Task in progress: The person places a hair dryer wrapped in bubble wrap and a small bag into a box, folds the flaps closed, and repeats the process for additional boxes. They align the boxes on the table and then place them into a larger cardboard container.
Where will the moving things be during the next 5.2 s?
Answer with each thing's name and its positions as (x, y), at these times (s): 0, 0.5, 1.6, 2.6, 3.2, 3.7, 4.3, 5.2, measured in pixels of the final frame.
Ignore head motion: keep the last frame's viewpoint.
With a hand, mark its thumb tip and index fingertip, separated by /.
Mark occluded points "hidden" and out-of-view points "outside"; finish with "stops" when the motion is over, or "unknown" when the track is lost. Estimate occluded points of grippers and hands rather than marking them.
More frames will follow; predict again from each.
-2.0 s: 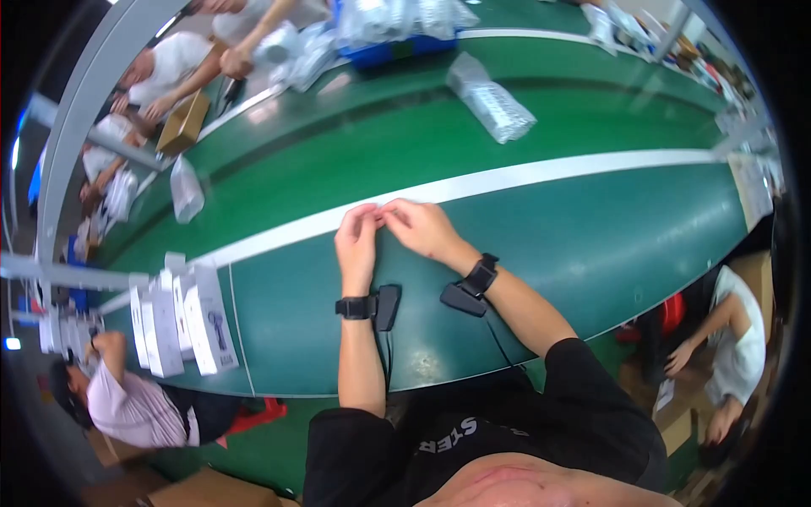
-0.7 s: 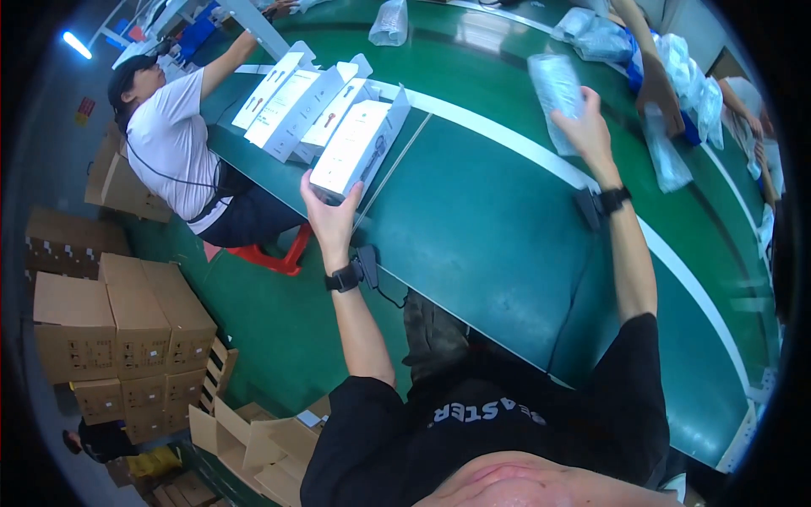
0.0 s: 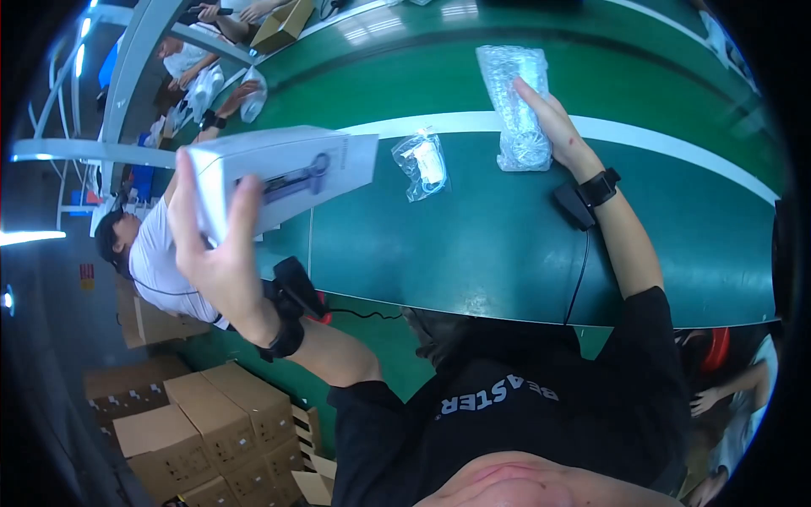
bubble-wrapped hair dryer: (516, 108) (522, 105) (507, 180) (573, 79) (543, 70) (489, 137) (477, 135) (480, 128)
white product box: (272, 177) (458, 99) (426, 136) (469, 132) (481, 143) (469, 140) (444, 140) (456, 129)
small clear accessory bag: (421, 165) (421, 165) (421, 165) (421, 165) (421, 165) (421, 165) (407, 143) (464, 88)
left hand: (247, 181)/(184, 154) (435, 126)/(456, 123) (447, 166)/(399, 138) (512, 181)/(456, 142) (526, 173)/(469, 143) (510, 181)/(446, 146) (418, 152)/(397, 135) (477, 149)/(415, 90)
right hand: (516, 84)/(507, 83) (520, 131)/(498, 66) (515, 203)/(496, 143) (492, 125)/(535, 60) (482, 78)/(589, 25) (499, 157)/(510, 132) (488, 139)/(467, 109) (511, 113)/(503, 78)

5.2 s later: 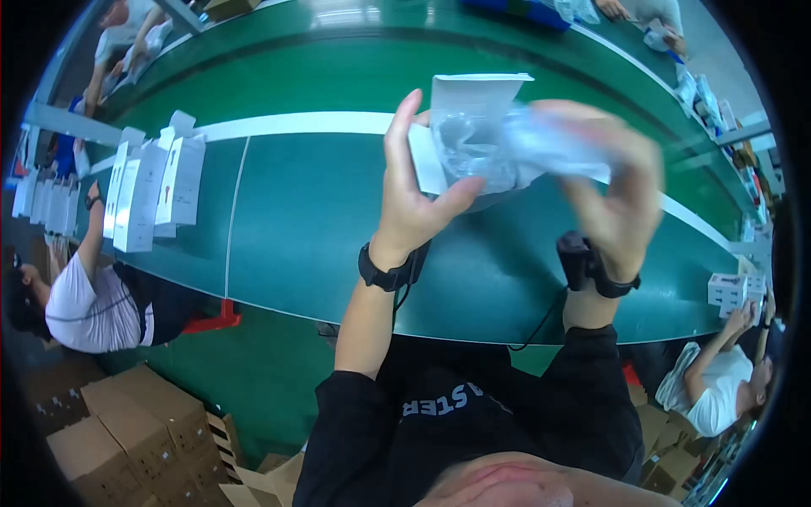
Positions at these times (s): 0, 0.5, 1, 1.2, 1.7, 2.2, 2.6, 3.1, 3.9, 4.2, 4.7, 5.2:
bubble-wrapped hair dryer: (471, 152) (457, 160) (463, 165) (465, 167) (470, 173) (442, 156) (467, 162) hidden hidden hidden hidden hidden
white product box: (471, 162) (468, 165) (488, 175) (495, 179) (482, 168) (456, 157) (476, 166) (474, 170) (467, 170) (476, 174) (484, 160) (473, 167)
small clear accessory bag: (554, 143) (467, 175) hidden hidden hidden hidden hidden hidden hidden hidden hidden hidden
left hand: (484, 187)/(413, 95) (475, 209)/(400, 112) (478, 203)/(459, 150) (473, 190)/(456, 142) (463, 203)/(428, 131) (435, 186)/(403, 148) (444, 178)/(452, 145) (449, 173)/(452, 138) (441, 184)/(453, 143) (439, 187)/(456, 162) (444, 183)/(449, 158) (395, 153)/(371, 132)
right hand: (552, 165)/(569, 131) (479, 178)/(474, 145) (484, 172)/(471, 100) (482, 189)/(463, 110) (503, 237)/(488, 211) (461, 232)/(460, 197) (480, 228)/(479, 212) (472, 168)/(465, 108) (480, 184)/(467, 158) (482, 198)/(469, 170) (471, 205)/(468, 176) (526, 145)/(538, 99)

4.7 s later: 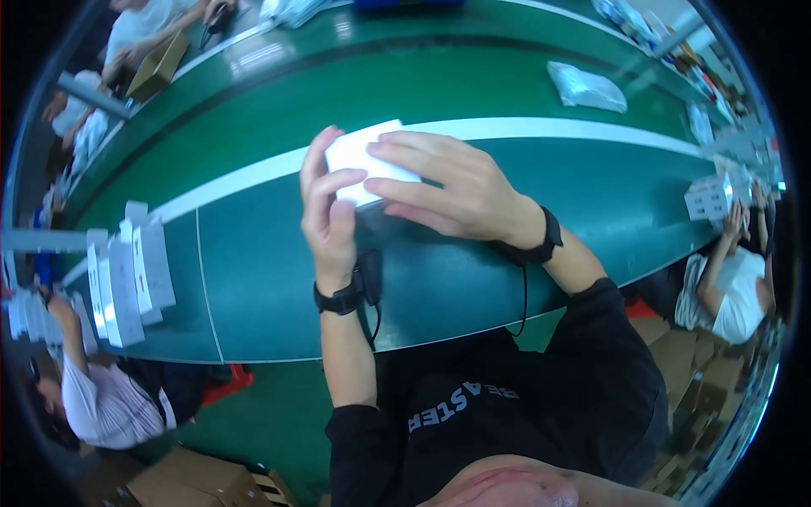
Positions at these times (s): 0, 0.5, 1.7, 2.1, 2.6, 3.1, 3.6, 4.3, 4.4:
white product box: (370, 167) (367, 176) (473, 243) stops
bubble-wrapped hair dryer: hidden hidden (300, 193) (351, 173) (375, 212) (387, 223) (478, 215) (540, 137) (538, 133)
white product box: (120, 292) (120, 292) (120, 292) (120, 292) (120, 292) (120, 292) (120, 292) (116, 286) (127, 272)
left hand: (364, 198)/(363, 172) (316, 184)/(293, 169) (321, 187)/(300, 161) (372, 186)/(344, 160) (398, 219)/(386, 182) (407, 232)/(368, 182) (213, 267)/(158, 260) (121, 338)/(91, 343) (124, 331)/(85, 330)
right hand: (401, 209)/(383, 184) (439, 131)/(435, 82) (432, 237)/(384, 222) (416, 222)/(376, 167) (421, 220)/(399, 205) (430, 259)/(391, 133) (468, 239)/(441, 171) (567, 98)/(561, 61) (566, 90)/(555, 55)

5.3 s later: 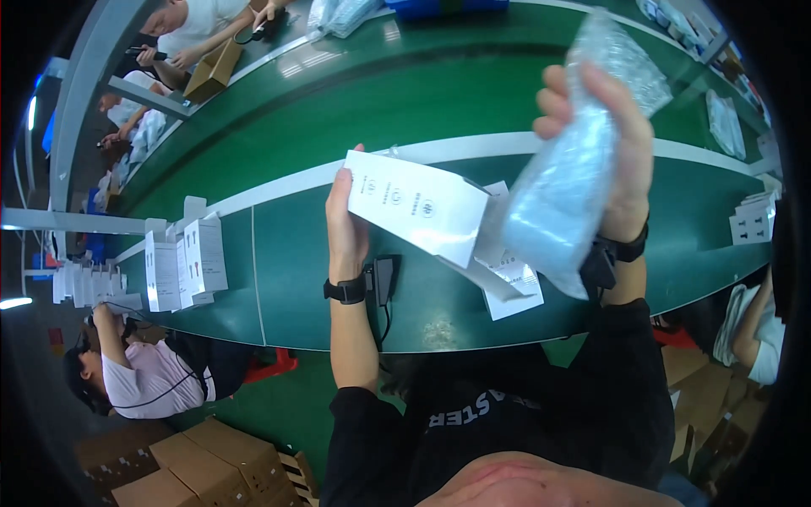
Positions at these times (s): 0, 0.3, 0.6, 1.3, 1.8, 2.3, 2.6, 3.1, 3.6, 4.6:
bubble-wrapped hair dryer: (583, 158) (569, 185) (581, 216) (408, 211) (389, 201) (396, 193) (409, 191) (286, 211) (334, 212) (374, 205)
white product box: (418, 209) (410, 190) (452, 223) (385, 209) (383, 201) (390, 201) (394, 204) (300, 222) (331, 220) (371, 215)
small clear accessory bag: hidden (351, 181) (351, 181) (351, 181) (351, 181) (351, 181) (351, 181) (351, 181) (372, 136) (391, 224)
left hand: (341, 166)/(363, 148) (348, 175)/(375, 161) (360, 177)/(400, 192) (363, 202)/(407, 191) (413, 272)/(328, 169) (439, 241)/(341, 176) (437, 236)/(391, 192) (325, 226)/(246, 230) (381, 236)/(289, 218) (416, 263)/(324, 214)
right hand: (610, 75)/(574, 62) (612, 131)/(590, 96) (588, 260)/(575, 194) (441, 278)/(433, 123) (420, 240)/(424, 161) (445, 219)/(422, 205) (449, 236)/(426, 222) (424, 173)/(391, 147) (418, 145)/(383, 117) (400, 239)/(409, 214)

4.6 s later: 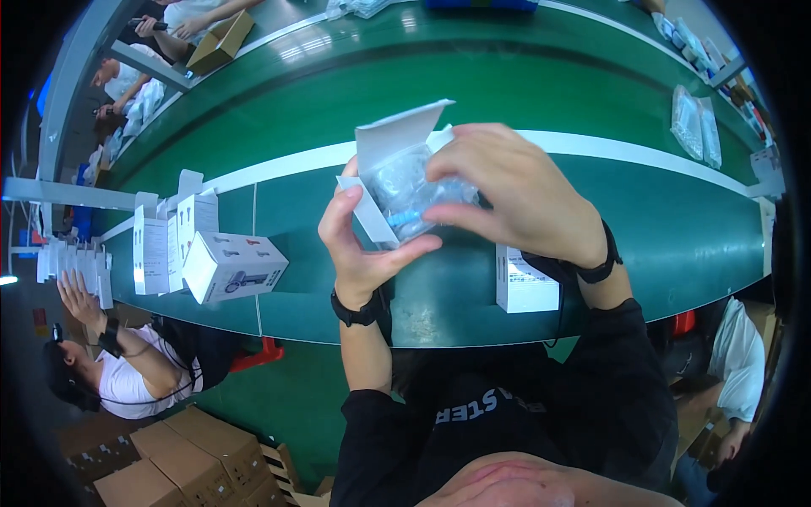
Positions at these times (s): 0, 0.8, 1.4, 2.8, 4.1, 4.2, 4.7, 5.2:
white product box: (527, 264) (527, 264) (527, 264) (527, 264) (467, 160) (476, 161) (487, 156) (501, 160)
bubble-wrapped hair dryer: (408, 184) (376, 175) hidden hidden hidden hidden hidden hidden
white product box: (408, 193) (382, 190) (426, 198) (436, 202) (398, 173) (402, 175) (429, 190) (429, 190)
small clear accessory bag: (433, 203) (387, 198) hidden hidden hidden hidden hidden hidden
white product box: (234, 266) (234, 266) (234, 266) (234, 266) (234, 266) (234, 266) (234, 266) (247, 239)
left hand: (443, 248)/(357, 187) (407, 229)/(333, 174) (446, 237)/(392, 173) (445, 259)/(426, 227) (419, 217)/(362, 170) (424, 218)/(368, 168) (235, 271)/(181, 304) (242, 271)/(202, 250)
right hand: (435, 221)/(446, 195) (452, 159)/(436, 119) (465, 219)/(435, 190) (480, 240)/(453, 226) (480, 198)/(471, 148) (487, 197)/(479, 147) (496, 188)/(488, 142) (510, 193)/(505, 146)

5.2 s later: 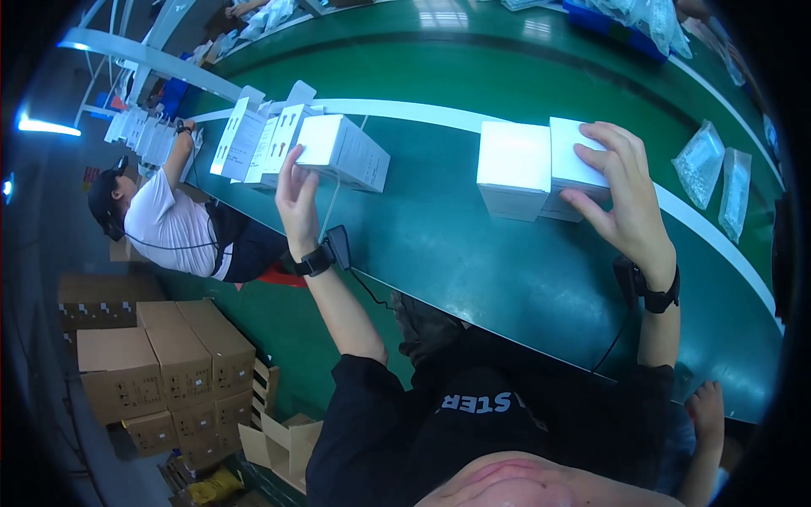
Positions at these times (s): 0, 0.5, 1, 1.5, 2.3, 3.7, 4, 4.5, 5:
white product box: (579, 165) (579, 175) (592, 177) (577, 136) (595, 151) (620, 175) (631, 178) (641, 185) (640, 183)
white product box: (513, 169) (513, 169) (513, 169) (512, 128) (526, 143) (541, 153) (552, 160) (553, 162) (550, 155)
white product box: (342, 152) (425, 155) (435, 153) (446, 110) (452, 132) (460, 141) (470, 141) (463, 142) (456, 139)
left hand: (328, 174)/(299, 146) (417, 188)/(388, 119) (475, 216)/(458, 200) (491, 181)/(452, 136) (491, 195)/(467, 163) (493, 211)/(471, 173) (498, 204)/(451, 151) (411, 153)/(429, 146) (424, 159)/(437, 156)
right hand: (577, 192)/(583, 148) (589, 210)/(594, 163) (622, 243)/(633, 152) (564, 197)/(586, 146) (569, 210)/(595, 148) (582, 243)/(609, 171) (591, 238)/(608, 202) (594, 249)/(614, 202) (608, 243)/(638, 187)

